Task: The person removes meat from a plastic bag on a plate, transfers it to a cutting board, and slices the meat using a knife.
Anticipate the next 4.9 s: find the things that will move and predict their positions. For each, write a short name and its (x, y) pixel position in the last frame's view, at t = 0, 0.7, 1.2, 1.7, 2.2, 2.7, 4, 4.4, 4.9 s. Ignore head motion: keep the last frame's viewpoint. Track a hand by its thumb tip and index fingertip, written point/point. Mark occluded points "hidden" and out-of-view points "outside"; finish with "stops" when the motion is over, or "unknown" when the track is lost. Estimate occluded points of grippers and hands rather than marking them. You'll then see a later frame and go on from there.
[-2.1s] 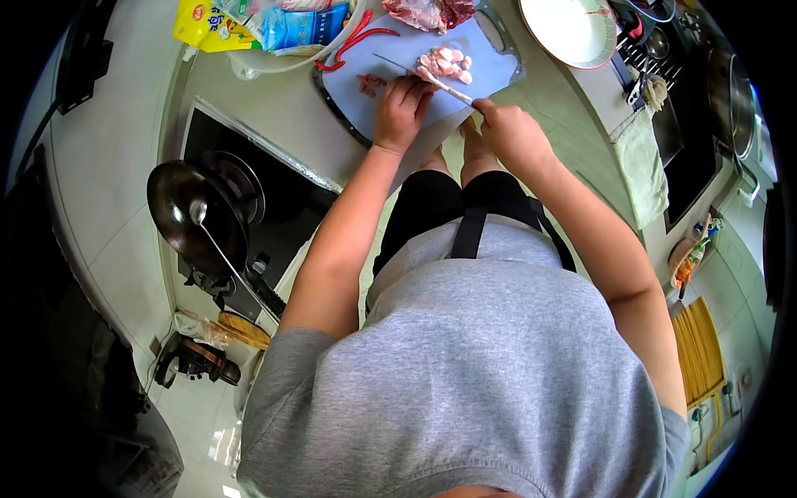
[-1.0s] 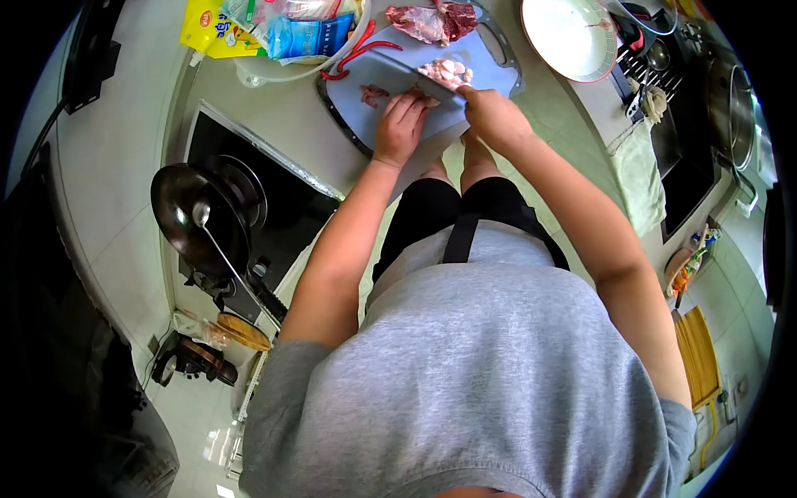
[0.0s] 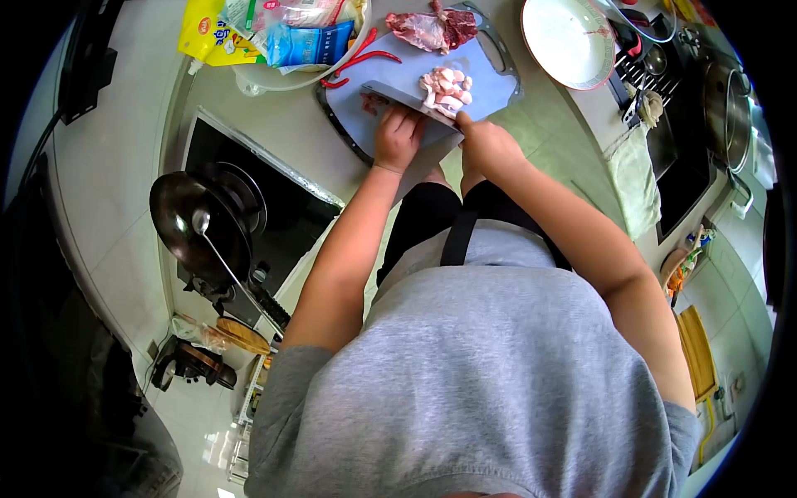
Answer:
kitchen cleaver: (413, 103) (417, 104) (405, 96) (428, 87) (437, 102) (404, 86) (425, 98) (397, 87) (421, 102)
left hand: (422, 118)/(422, 109) (424, 117)/(424, 109) (422, 119)/(425, 111) (433, 109)/(437, 99) (436, 110)/(434, 100) (435, 112)/(438, 101) (437, 114)/(439, 107) (434, 116)/(437, 106) (430, 118)/(433, 109)
right hand: (465, 136)/(456, 121) (469, 147)/(468, 136) (462, 128)/(453, 117) (491, 122)/(483, 115) (499, 143)/(496, 134) (465, 112)/(459, 104) (487, 133)/(480, 128) (456, 113)/(450, 105) (475, 135)/(468, 121)

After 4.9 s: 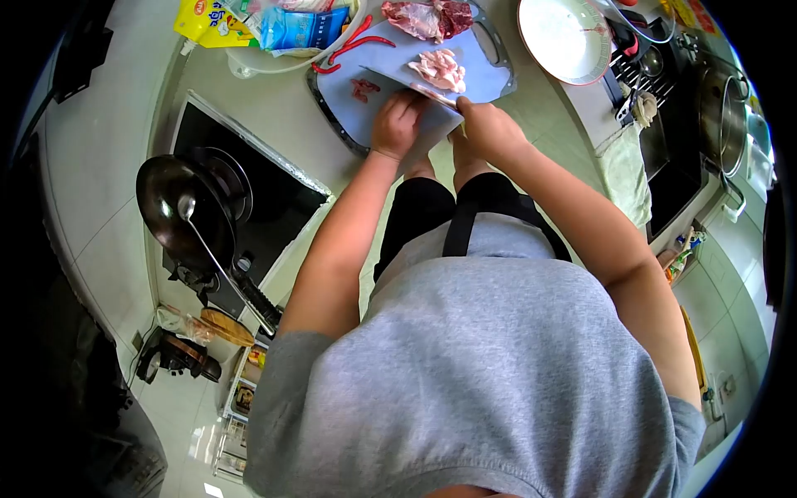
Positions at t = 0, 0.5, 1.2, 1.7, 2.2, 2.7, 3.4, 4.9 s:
kitchen cleaver: (412, 90) (407, 80) (424, 75) (411, 88) (412, 85) (394, 75) (385, 78) (434, 96)
left hand: (421, 106)/(425, 97) (423, 108)/(429, 98) (420, 108)/(428, 100) (418, 106)/(425, 96) (421, 111)/(428, 100) (419, 112)/(425, 103) (421, 115)/(426, 106) (405, 121)/(404, 99)
right hand: (466, 125)/(459, 111) (474, 114)/(464, 104) (475, 113)/(468, 103) (465, 122)/(460, 111) (469, 122)/(463, 115) (447, 106)/(440, 97) (446, 109)/(439, 102) (497, 119)/(490, 103)

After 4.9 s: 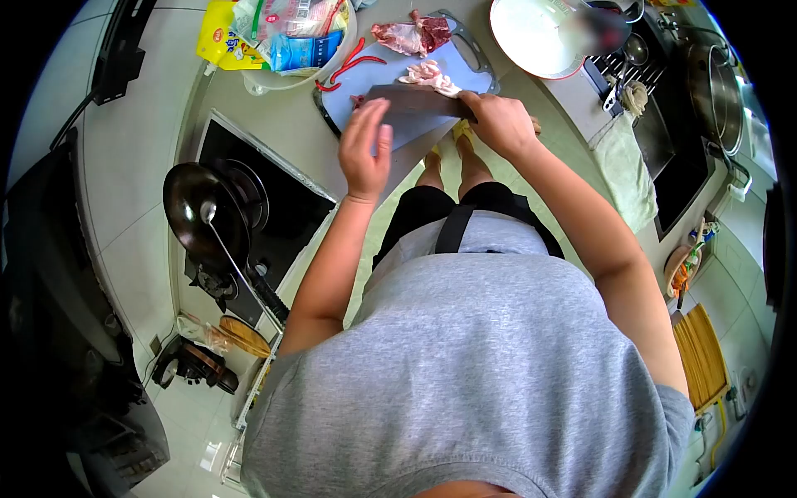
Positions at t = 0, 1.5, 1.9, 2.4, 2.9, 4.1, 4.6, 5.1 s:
kitchen cleaver: (418, 102) (431, 119) (435, 95) (433, 97) (437, 98) (391, 131) (357, 126) (381, 126)
chunk of red meat: (412, 35) (357, 39) (366, 122) (382, 114) (385, 106) (380, 116) (356, 112) (379, 110)
left hand: (387, 123)/(385, 104) (337, 35)/(340, 24) (357, 120)/(363, 109) (381, 122)/(367, 102) (396, 110)/(381, 87) (382, 140)/(375, 128) (360, 139)/(352, 129) (389, 135)/(380, 126)
right hand: (478, 118)/(470, 104) (482, 149)/(484, 134) (482, 133)/(484, 115) (479, 134)/(478, 117) (478, 139)/(477, 120) (444, 162)/(439, 145) (404, 136)/(399, 128) (432, 140)/(431, 133)

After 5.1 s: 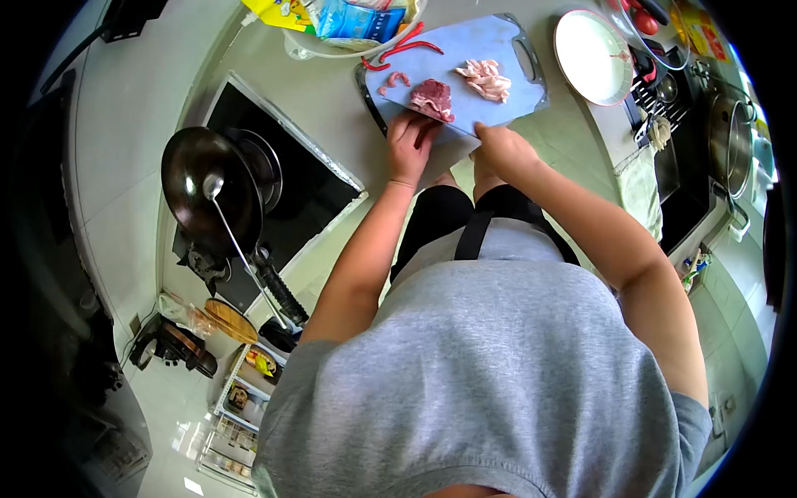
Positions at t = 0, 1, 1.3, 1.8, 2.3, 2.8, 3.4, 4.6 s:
kitchen cleaver: (431, 118) (431, 118) (471, 104) (493, 112) (490, 115) (466, 110) (460, 119) (452, 112)
chunk of red meat: (431, 101) (436, 103) (436, 103) (438, 101) (438, 116) stops
smaller piece of red meat: hidden (411, 129) (381, 101) (376, 92) stops
left hand: (437, 129)/(431, 118) (417, 140)/(401, 129) (385, 108)/(367, 101) (441, 102)/(421, 93) (437, 119)/(423, 104) (448, 117)/(446, 106) (448, 118)/(443, 106) (445, 120)/(440, 108)
right hand: (483, 142)/(480, 135) (491, 139)/(486, 133) (516, 150)/(515, 136) (531, 160)/(530, 155) (526, 161)/(527, 153) (516, 152)/(513, 142) (508, 182)/(514, 152) (512, 167)/(509, 140)

